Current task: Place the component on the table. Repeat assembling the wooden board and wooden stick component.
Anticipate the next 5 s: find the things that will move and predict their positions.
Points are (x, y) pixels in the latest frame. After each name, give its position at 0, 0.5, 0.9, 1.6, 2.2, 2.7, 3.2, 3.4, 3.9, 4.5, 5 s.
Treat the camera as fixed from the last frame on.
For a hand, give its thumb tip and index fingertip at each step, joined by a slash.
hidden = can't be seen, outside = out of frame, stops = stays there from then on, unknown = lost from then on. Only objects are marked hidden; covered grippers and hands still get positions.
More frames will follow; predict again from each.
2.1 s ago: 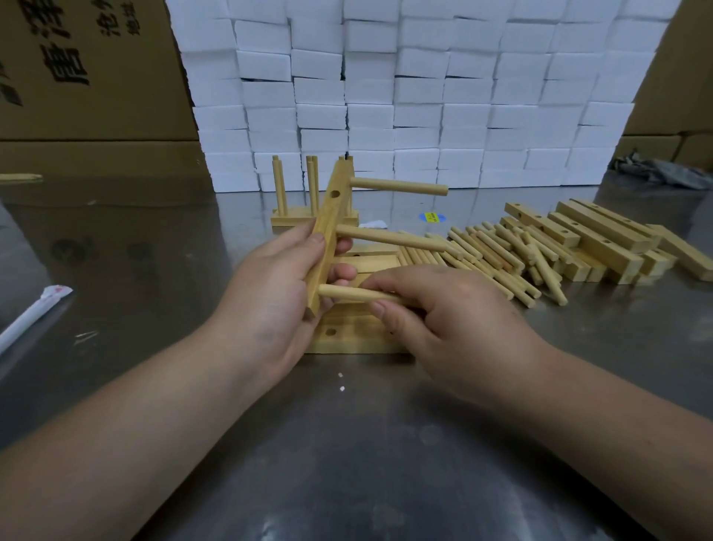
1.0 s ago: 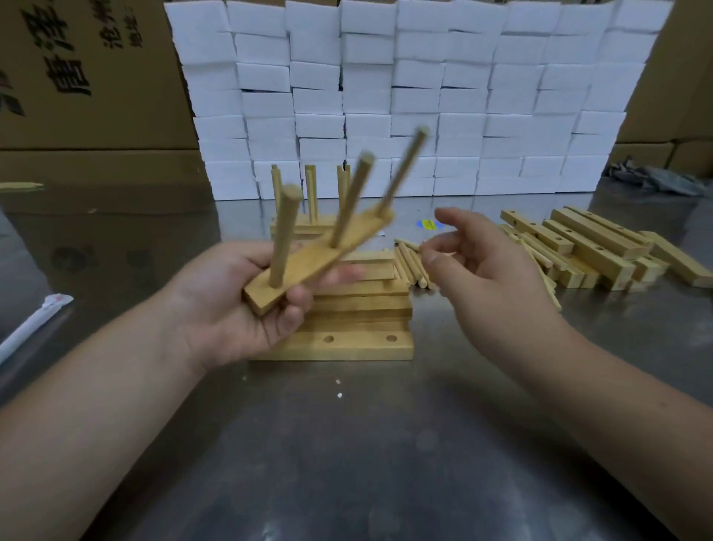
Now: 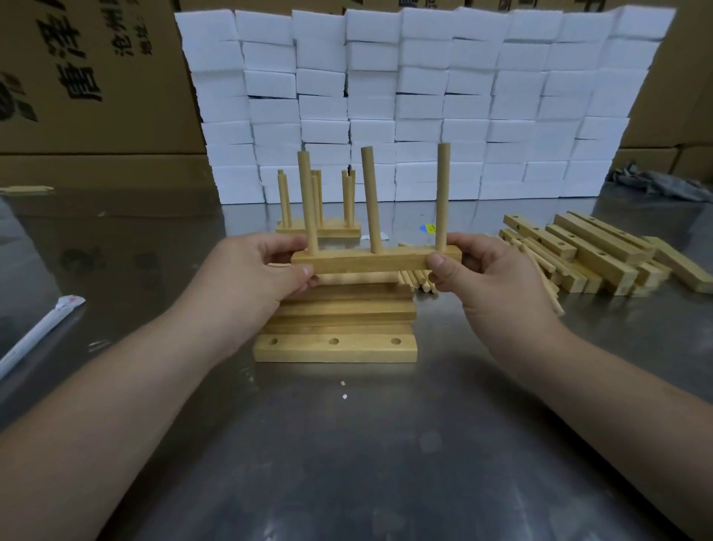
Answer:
wooden board with three pegs: (377, 260) (361, 241) (334, 192) (322, 235) (330, 227) (332, 223) (326, 224) stops
wooden board with holes: (345, 278) (345, 278) (345, 278) (345, 278) (345, 278) (345, 278) (345, 278) (345, 278) (339, 262) (340, 264) (331, 229)
left hand: (316, 263)/(315, 238) (302, 245)/(298, 231) (278, 202)/(274, 187) (284, 239)/(275, 234) (296, 231)/(286, 231) (298, 226)/(283, 235) (260, 191)/(266, 197) (300, 211)/(307, 227) (325, 270)/(307, 235) (322, 269)/(319, 240) (307, 234)/(311, 210)
right hand: (426, 249)/(429, 229) (450, 241)/(445, 225) (447, 250)/(439, 252) (439, 265)/(426, 274) (435, 269)/(420, 272) (435, 271)/(422, 280) (468, 268)/(458, 252) (481, 279)/(468, 269) (483, 282)/(474, 274) (480, 288)/(477, 273) (467, 293)/(481, 295)

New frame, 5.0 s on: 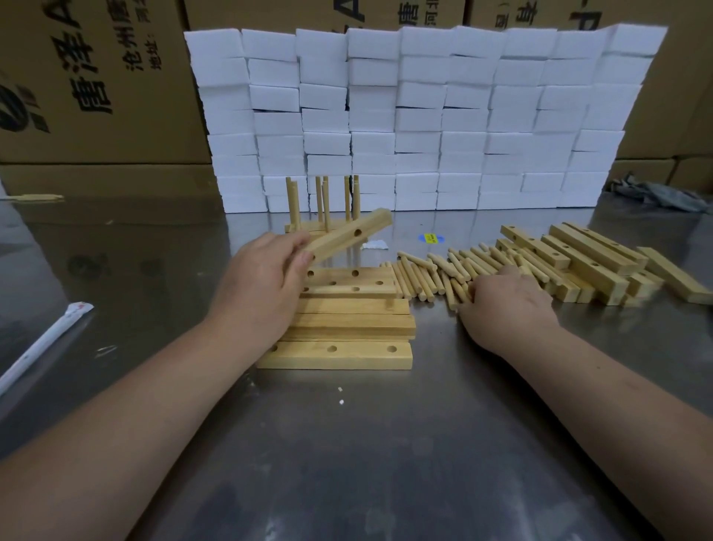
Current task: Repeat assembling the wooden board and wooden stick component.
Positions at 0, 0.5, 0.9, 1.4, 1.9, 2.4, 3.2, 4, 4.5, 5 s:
wooden board with holes: (329, 242) (329, 240) (333, 232) (358, 241) (355, 280) (336, 310) (323, 328) (323, 326) (320, 322) (363, 267)
round wooden stick: hidden hidden (425, 247) (412, 255) (433, 253) (426, 274) (407, 285) (406, 282) (406, 283) (451, 246)
left hand: (307, 245)/(311, 222) (299, 237)/(313, 221) (296, 229)/(320, 210) (342, 243)/(362, 228) (367, 288)/(374, 206) (365, 274)/(373, 240) (367, 268)/(380, 251) (369, 275)/(385, 242) (369, 275)/(383, 240) (357, 271)/(376, 255)
right hand: (463, 302)/(476, 304) (489, 260)/(481, 250) (450, 253)/(437, 206) (420, 257)/(413, 228) (436, 257)/(420, 258) (419, 273)/(405, 271) (402, 290)/(392, 273) (401, 277)/(396, 288) (404, 270)/(394, 302) (449, 237)/(438, 258)

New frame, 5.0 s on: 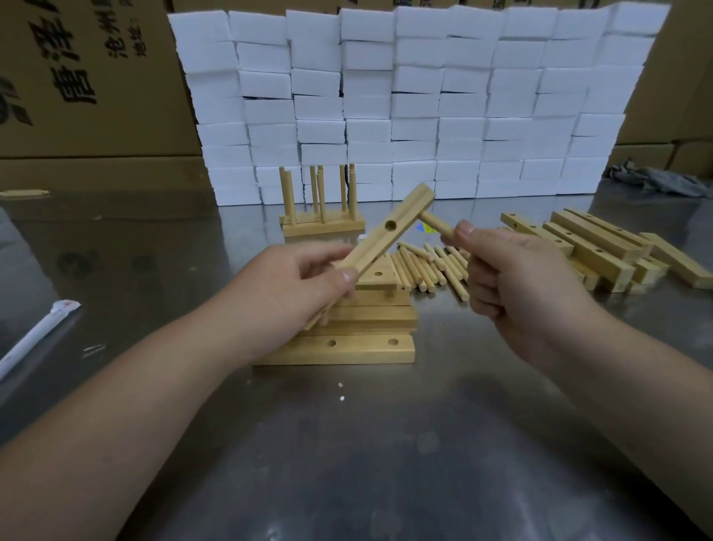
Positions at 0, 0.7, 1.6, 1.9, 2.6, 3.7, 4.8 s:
wooden board with holes: (362, 257) (329, 234) (314, 245) (305, 239) (323, 249) (337, 248) (341, 252)
round wooden stick: (455, 233) (412, 174) (354, 146) (348, 146) (397, 189) (430, 226) (434, 215)
round wooden stick: hidden hidden hidden (487, 240) (397, 292) (401, 271) (397, 282)
left hand: (356, 261)/(375, 244) (315, 229)/(337, 253) (301, 233)/(329, 242) (297, 231)/(320, 240) (309, 243)/(336, 239) (334, 254)/(355, 207) (337, 243)/(360, 212)
right hand: (451, 224)/(441, 246) (485, 222)/(468, 248) (493, 296)/(491, 304) (493, 251)/(490, 228) (409, 274)/(390, 252) (406, 278)/(383, 262) (394, 293)/(379, 283)

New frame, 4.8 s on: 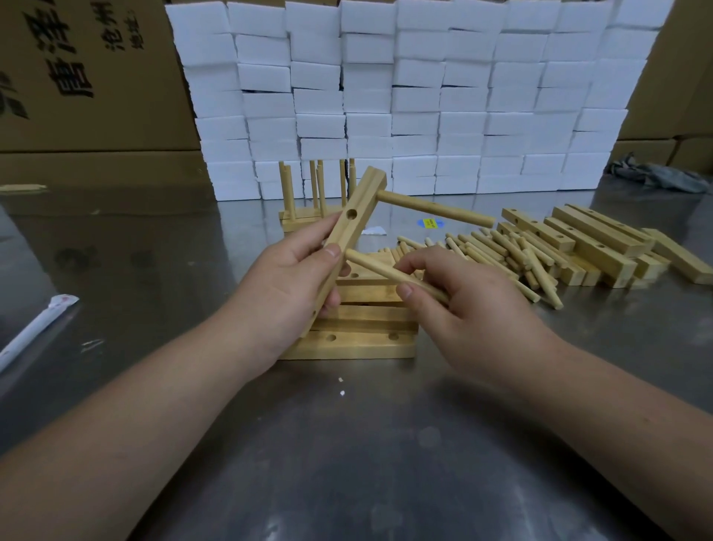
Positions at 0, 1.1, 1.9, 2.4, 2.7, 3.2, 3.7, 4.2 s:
wooden board with holes: (342, 245) (350, 239) (320, 218) (333, 229) (318, 225) (301, 223) (311, 222) (315, 220)
round wooden stick: (436, 209) (450, 216) (394, 153) (408, 178) (389, 168) (356, 152) (369, 154) (376, 151)
round wooden stick: (398, 277) (397, 276) (379, 219) (391, 238) (378, 226) (358, 206) (370, 210) (374, 210)
round wooden stick: hidden hidden hidden hidden (470, 256) (395, 266) (372, 277) (377, 286)
left hand: (337, 236)/(361, 205) (348, 241)/(367, 196) (297, 213)/(328, 226) (310, 220)/(342, 249) (301, 219)/(329, 239) (279, 227)/(310, 232) (291, 225)/(325, 242) (296, 227)/(333, 245)
right hand: (395, 287)/(379, 278) (396, 269)/(378, 291) (479, 235)/(462, 255) (445, 283)/(469, 296) (494, 234)/(495, 241) (449, 264)/(442, 255) (411, 288)/(412, 285) (372, 300)/(367, 295)

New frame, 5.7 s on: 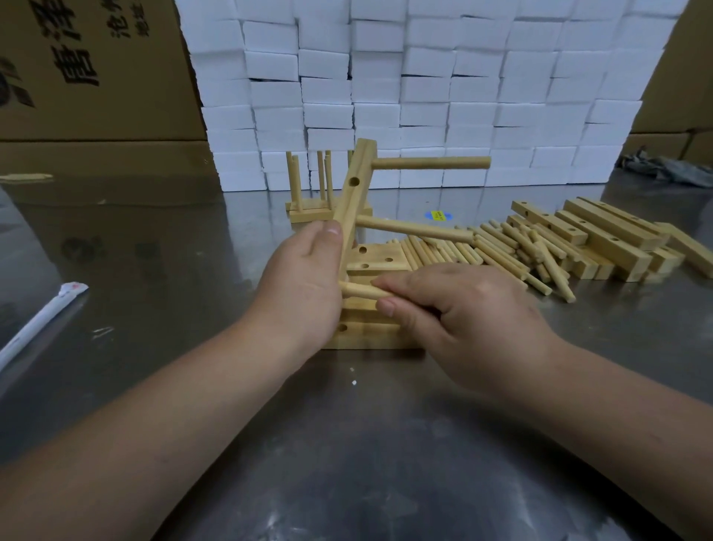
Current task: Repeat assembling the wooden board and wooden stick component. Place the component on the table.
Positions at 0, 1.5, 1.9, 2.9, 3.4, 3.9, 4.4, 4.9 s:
wooden board with holes: (350, 215) (338, 190) (346, 211) (408, 234) (358, 156) (335, 221) (335, 216) (334, 215)
round wooden stick: (431, 163) (421, 133) (415, 106) (491, 158) (403, 71) (367, 184) stops
round wooden stick: (414, 229) (407, 200) (363, 134) (405, 175) (337, 104) (330, 186) stops
round wooden stick: (384, 296) (388, 270) (297, 157) (332, 180) (279, 124) (294, 192) (298, 185) (299, 183)
left hand: (328, 212)/(359, 248) (328, 233)/(329, 195) (316, 218)/(367, 225) (344, 237)/(342, 215) (305, 173)/(297, 164) (300, 227)/(290, 221) (305, 219)/(291, 214) (291, 213)/(285, 220)
right hand: (373, 298)/(362, 280) (416, 231)/(394, 255) (460, 218)/(460, 197) (454, 218)/(442, 226) (465, 223)/(462, 205) (451, 241)/(442, 234) (445, 250)/(432, 250) (444, 251)/(432, 254)

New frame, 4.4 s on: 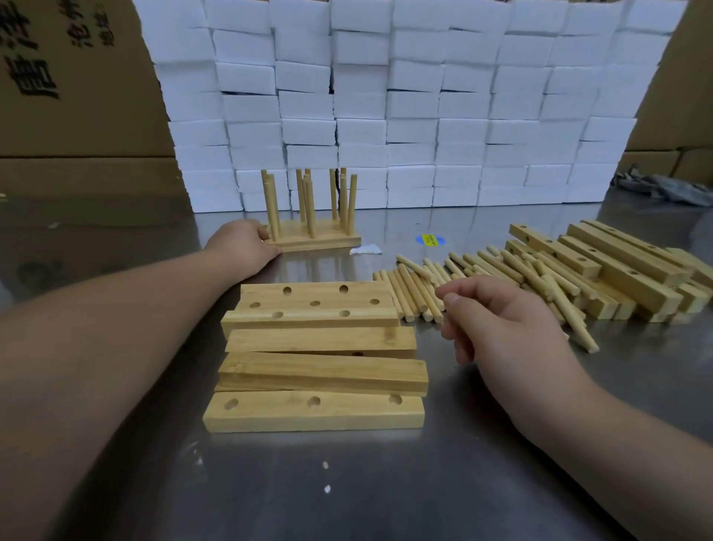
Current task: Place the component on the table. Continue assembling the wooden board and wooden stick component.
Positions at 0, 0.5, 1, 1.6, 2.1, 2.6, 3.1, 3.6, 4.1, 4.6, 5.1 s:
wooden board with holes: (310, 316) (310, 316) (310, 316) (310, 316) (323, 321) (319, 267) (312, 252) (331, 346) (313, 390) (315, 394) (309, 411)
round wooden stick: hidden hidden hidden hidden hidden hidden (436, 268) (438, 287) (441, 304) (438, 302) (435, 308)
left hand: (281, 245)/(266, 239) (265, 239)/(260, 246) (252, 191)/(271, 207) (311, 319)/(315, 282) (318, 307)/(322, 280) (286, 258)/(306, 255) (310, 261)/(328, 280) (344, 298)/(374, 209) (361, 297)/(384, 221) (371, 313)/(396, 234) (378, 321)/(402, 232)
right hand: (443, 292)/(427, 293) (442, 294)/(427, 299) (442, 297)/(428, 303) (495, 304)/(519, 300) (512, 308)/(518, 290) (523, 287)/(524, 281) (462, 273)/(437, 293) (444, 290)/(418, 269) (435, 307)/(405, 295) (427, 302)/(413, 310) (432, 278)/(408, 330)

